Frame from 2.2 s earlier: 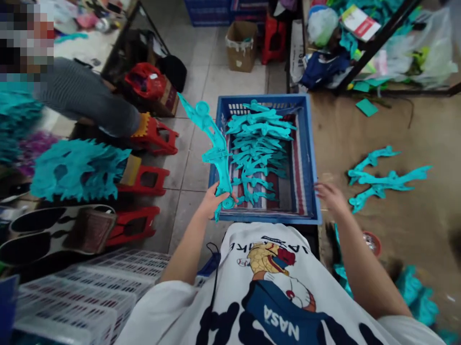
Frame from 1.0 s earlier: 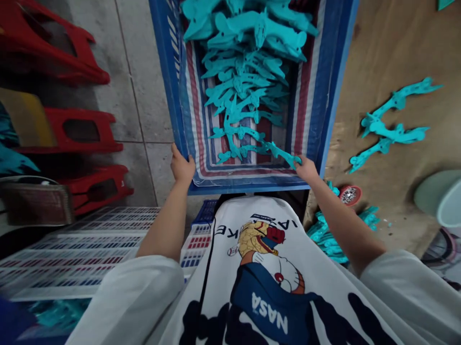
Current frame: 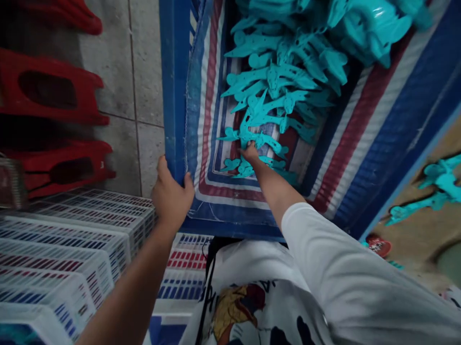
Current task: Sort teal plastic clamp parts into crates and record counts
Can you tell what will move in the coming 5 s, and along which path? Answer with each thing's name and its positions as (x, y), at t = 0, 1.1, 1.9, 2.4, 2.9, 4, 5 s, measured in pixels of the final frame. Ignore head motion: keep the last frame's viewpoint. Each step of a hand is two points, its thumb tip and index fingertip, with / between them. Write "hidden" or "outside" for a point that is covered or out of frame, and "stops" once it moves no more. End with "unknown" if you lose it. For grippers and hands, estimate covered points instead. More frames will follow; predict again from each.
teal plastic clamp part: hidden (254, 141) (324, 192) (271, 159) (272, 158) hidden hidden
teal plastic clamp part: hidden hidden (341, 146) (425, 185) (425, 185) (425, 185) hidden
teal plastic clamp part: hidden hidden hidden hidden (271, 120) (267, 159) (253, 161)
teal plastic clamp part: hidden hidden hidden hidden hidden (287, 103) (274, 132)
left hand: (188, 176)/(163, 156) (206, 180)/(186, 162) (285, 202)/(283, 193) (242, 183)/(240, 170) (259, 179)/(260, 174) (240, 180)/(252, 167) (282, 179)/(268, 159)

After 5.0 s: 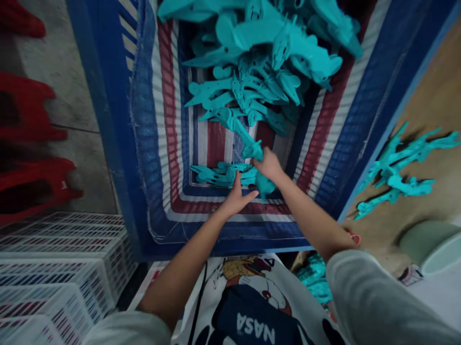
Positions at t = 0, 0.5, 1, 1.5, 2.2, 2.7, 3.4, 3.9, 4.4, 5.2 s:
teal plastic clamp part: (246, 144) (255, 176) (238, 175) (235, 180) hidden hidden hidden hidden hidden hidden
teal plastic clamp part: hidden (258, 175) (410, 182) (413, 191) (413, 191) hidden hidden hidden hidden hidden
teal plastic clamp part: hidden (271, 94) (271, 94) (281, 103) (259, 186) (247, 166) (230, 179) hidden hidden hidden
teal plastic clamp part: hidden hidden hidden hidden hidden hidden (262, 108) (257, 160) hidden hidden
left hand: (256, 192)/(242, 171) (274, 212)/(261, 186) (220, 188)/(231, 182) (225, 189)/(230, 175) (277, 235)/(270, 207) (211, 189)/(219, 175) (243, 206)/(245, 196) (288, 222)/(273, 206) unknown
right hand: (253, 159)/(259, 152) (281, 215)/(273, 199) (403, 197)/(425, 191) (282, 118)/(277, 116) (264, 254)/(265, 220) (384, 221)/(362, 214) (290, 128)/(291, 126) (278, 229)/(277, 223) unknown

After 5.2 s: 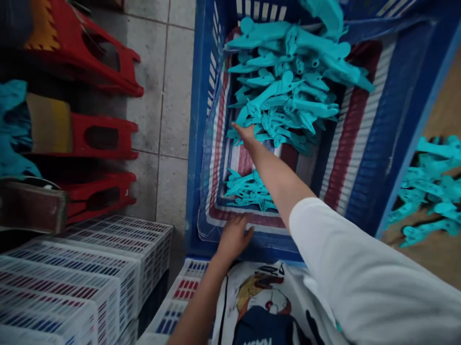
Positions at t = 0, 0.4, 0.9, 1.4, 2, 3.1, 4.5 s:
teal plastic clamp part: (261, 131) (253, 141) (275, 188) (267, 185) (262, 182) hidden hidden
teal plastic clamp part: hidden hidden hidden hidden (283, 120) (394, 204) (278, 180)
teal plastic clamp part: hidden hidden hidden hidden hidden (363, 161) outside
left hand: (252, 227)/(254, 215) (236, 203)/(233, 190) (280, 252)/(284, 204) unknown
right hand: (236, 124)/(247, 123) (246, 164)/(246, 156) (414, 252)/(370, 219) unknown

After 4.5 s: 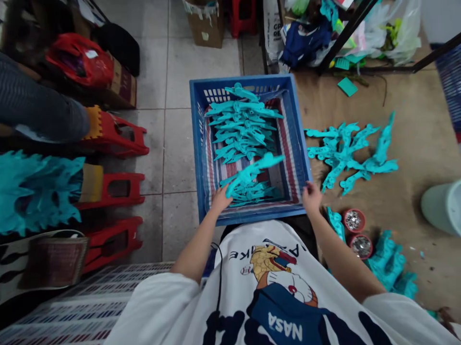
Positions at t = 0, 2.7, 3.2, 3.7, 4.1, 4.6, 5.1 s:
teal plastic clamp part: hidden (255, 147) (241, 161) (253, 170) (235, 159) (245, 188) hidden
teal plastic clamp part: hidden hidden hidden hidden hidden (243, 145) (243, 159)
left hand: (234, 199)/(229, 185) (209, 175)/(193, 160) (251, 187)/(246, 179) (270, 199)/(265, 181) (236, 194)/(236, 180) (238, 198)/(243, 196) (252, 184)/(251, 183)
right hand: (306, 187)/(308, 183) (266, 137)/(268, 143) (263, 196)/(263, 198) (279, 196)/(272, 190) (332, 178)/(316, 178) (251, 147)/(253, 139) (264, 172)/(263, 168)

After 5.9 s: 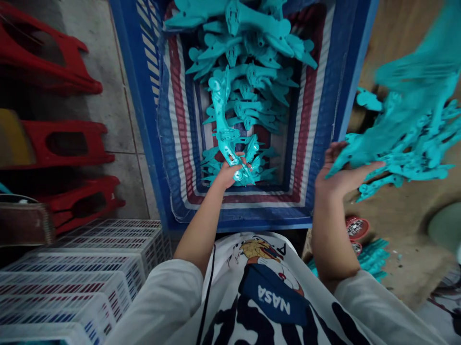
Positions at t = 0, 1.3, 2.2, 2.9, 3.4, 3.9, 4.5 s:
teal plastic clamp part: hidden (237, 123) (278, 132) (295, 143) hidden hidden hidden
teal plastic clamp part: hidden hidden (222, 157) (229, 175) hidden hidden hidden
left hand: (244, 165)/(243, 155) (255, 177)/(250, 169) (243, 186)/(234, 167) (267, 211)/(266, 184) (237, 204)/(239, 196) (235, 197)/(236, 190) (238, 191)/(241, 185)
right hand: (377, 165)/(339, 136) (252, 172)/(250, 161) (284, 170)/(275, 160) (276, 178)/(275, 169) (305, 107)/(302, 100) (264, 132)/(271, 124) (266, 144)/(272, 136)

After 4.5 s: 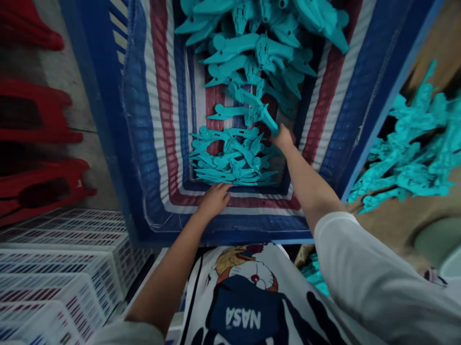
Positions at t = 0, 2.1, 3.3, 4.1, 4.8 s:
teal plastic clamp part: (238, 114) (247, 116) (231, 153) hidden hidden
left hand: (233, 194)/(236, 186) (218, 187)/(221, 178) (216, 190)/(214, 168) (132, 115)/(115, 116) (132, 114)/(119, 110)
right hand: (268, 141)/(276, 132) (270, 136)/(278, 130) (442, 252)/outside (281, 33)/(303, 8) unknown

